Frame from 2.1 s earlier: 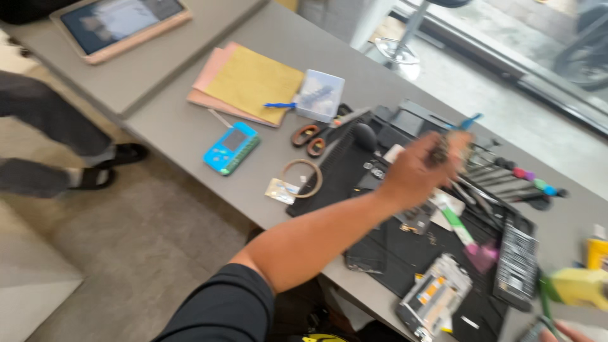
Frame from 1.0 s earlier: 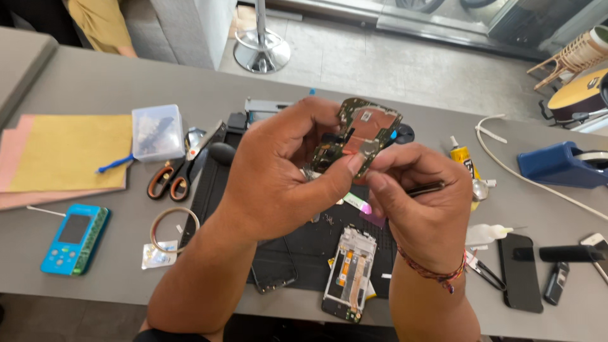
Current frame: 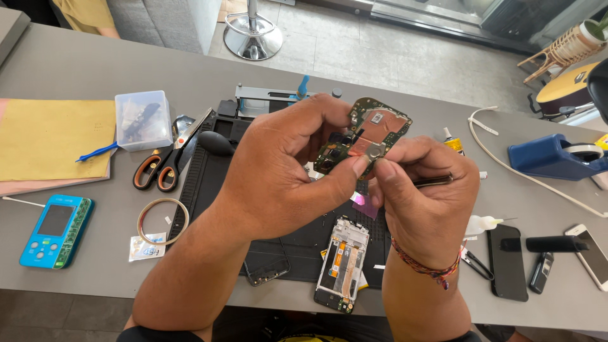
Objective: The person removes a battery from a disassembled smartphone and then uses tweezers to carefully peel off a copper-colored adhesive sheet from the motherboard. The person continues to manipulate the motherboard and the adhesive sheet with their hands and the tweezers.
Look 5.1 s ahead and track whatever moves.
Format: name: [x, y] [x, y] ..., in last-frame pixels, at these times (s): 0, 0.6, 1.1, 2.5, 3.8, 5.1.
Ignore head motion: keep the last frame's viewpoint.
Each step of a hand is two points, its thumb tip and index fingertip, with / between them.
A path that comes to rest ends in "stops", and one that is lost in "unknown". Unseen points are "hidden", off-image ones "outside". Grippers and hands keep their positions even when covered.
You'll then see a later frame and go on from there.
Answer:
green phone motherboard with copper sheet: [366, 136] [364, 136] [361, 138] [358, 138] [378, 125] [345, 160]
metal tweezers: [425, 182] [422, 183] [421, 183] [422, 183] [446, 167] hidden
left hand: [357, 160]/[355, 142] [356, 159]/[337, 152] [354, 160]/[335, 153] [353, 159]/[333, 155] [353, 145]/[352, 119] [328, 164]/[321, 165]
right hand: [380, 162]/[384, 164] [377, 165]/[383, 169] [372, 164]/[379, 168] [372, 167]/[378, 171] [411, 143]/[414, 147] [365, 165]/[371, 159]

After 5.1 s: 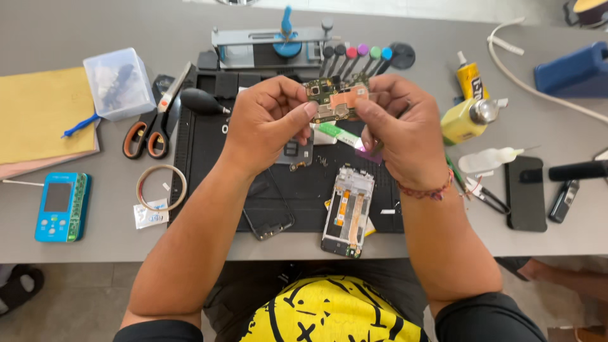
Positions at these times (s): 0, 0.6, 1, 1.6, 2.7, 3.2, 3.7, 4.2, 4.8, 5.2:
green phone motherboard with copper sheet: [336, 100] [339, 128] [337, 130] [334, 128] [335, 129] [333, 123] [327, 129] [330, 124] [338, 124] [335, 123]
metal tweezers: hidden [387, 143] [385, 143] [378, 146] [377, 146] [372, 149] [367, 152] [377, 143] [367, 163] [369, 162]
left hand: [316, 106]/[309, 108] [319, 138]/[319, 138] [318, 140]/[316, 137] [322, 137]/[312, 136] [322, 137]/[317, 132] [309, 125]/[314, 134] [304, 117]/[312, 129] [306, 119]/[311, 131] [319, 134]/[320, 139] [318, 136]/[316, 138]
right hand: [359, 103]/[366, 95] [356, 133]/[357, 128] [353, 135]/[354, 132] [348, 134]/[350, 128] [344, 137]/[345, 125] [351, 127]/[348, 134] [336, 147]/[341, 157] [344, 137]/[347, 149] [363, 119]/[361, 133] [361, 119]/[359, 131]

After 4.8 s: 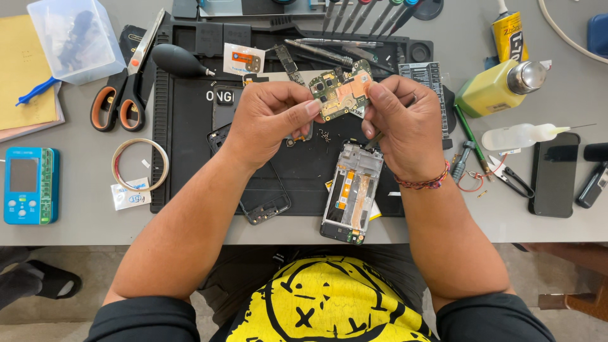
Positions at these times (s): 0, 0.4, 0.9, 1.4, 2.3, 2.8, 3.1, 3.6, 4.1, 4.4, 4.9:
green phone motherboard with copper sheet: [342, 91] [338, 89] [331, 88] [345, 92] [308, 83] [309, 87] [315, 81] [319, 89] [325, 88] [327, 91] [322, 86]
metal tweezers: [376, 139] [378, 139] hidden hidden hidden hidden hidden hidden [374, 108] [377, 110] [383, 109]
left hand: [318, 105]/[319, 110] [317, 106]/[315, 108] [300, 100]/[297, 107] [312, 102]/[319, 98] [271, 89]/[266, 87] [296, 100]/[283, 101] [300, 97]/[290, 101] [296, 95]/[297, 99] [304, 105]/[306, 104] [310, 110]/[310, 103] [299, 102]/[303, 98]
right hand: [373, 83]/[370, 102] [371, 83]/[368, 99] [361, 94]/[358, 105] [364, 94]/[371, 110] [348, 96]/[346, 95] [332, 93]/[329, 89] [342, 88]/[342, 96] [343, 95]/[347, 104] [343, 91]/[340, 97] [345, 92]/[339, 101] [349, 93]/[347, 103]

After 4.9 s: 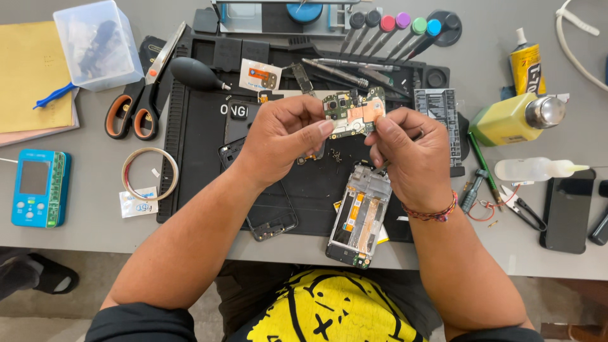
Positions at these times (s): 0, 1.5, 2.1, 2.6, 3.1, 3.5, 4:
green phone motherboard with copper sheet: [353, 112] [358, 132] [353, 131] [318, 106] [295, 89] [329, 99] [303, 79]
metal tweezers: [414, 139] [413, 154] [371, 133] [343, 119] [438, 174] [510, 216] [516, 184]
left hand: [330, 128]/[333, 123] [328, 138]/[330, 140] [329, 143]/[326, 144] unknown
right hand: [380, 120]/[376, 130] [377, 151]/[383, 160] [371, 147]/[378, 154] [405, 151]/[388, 154] [454, 220]/[440, 188] [516, 232]/[529, 212] [534, 201]/[534, 187]

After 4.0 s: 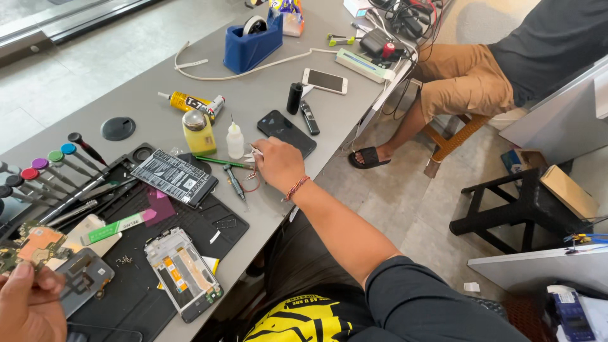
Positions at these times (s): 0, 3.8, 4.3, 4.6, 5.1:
green phone motherboard with copper sheet: [32, 250] [44, 244] [59, 243] [60, 242] [77, 241]
left hand: [24, 267]/[17, 277] [43, 262]/[51, 272] [53, 262]/[59, 281] [54, 262]/[64, 271] [69, 261]/[60, 286]

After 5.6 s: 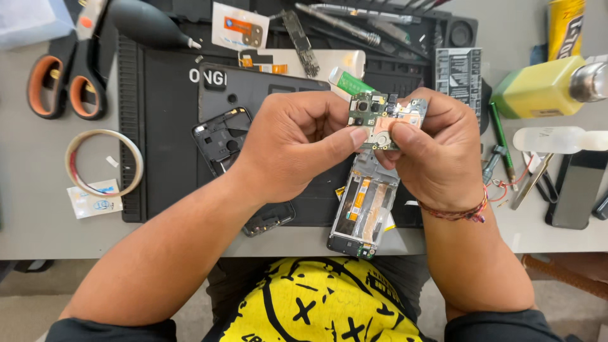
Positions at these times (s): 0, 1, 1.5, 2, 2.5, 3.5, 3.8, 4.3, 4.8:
left hand: [365, 133]/[336, 146] [373, 144]/[372, 141] [380, 157]/[360, 159] [380, 156]/[355, 161] [377, 155]/[349, 161] stops
right hand: [397, 127]/[399, 130] [391, 149]/[397, 127] [401, 143]/[403, 126] [399, 144]/[400, 127] [394, 147]/[398, 127] [394, 149]/[401, 130] [402, 143]/[399, 128] stops

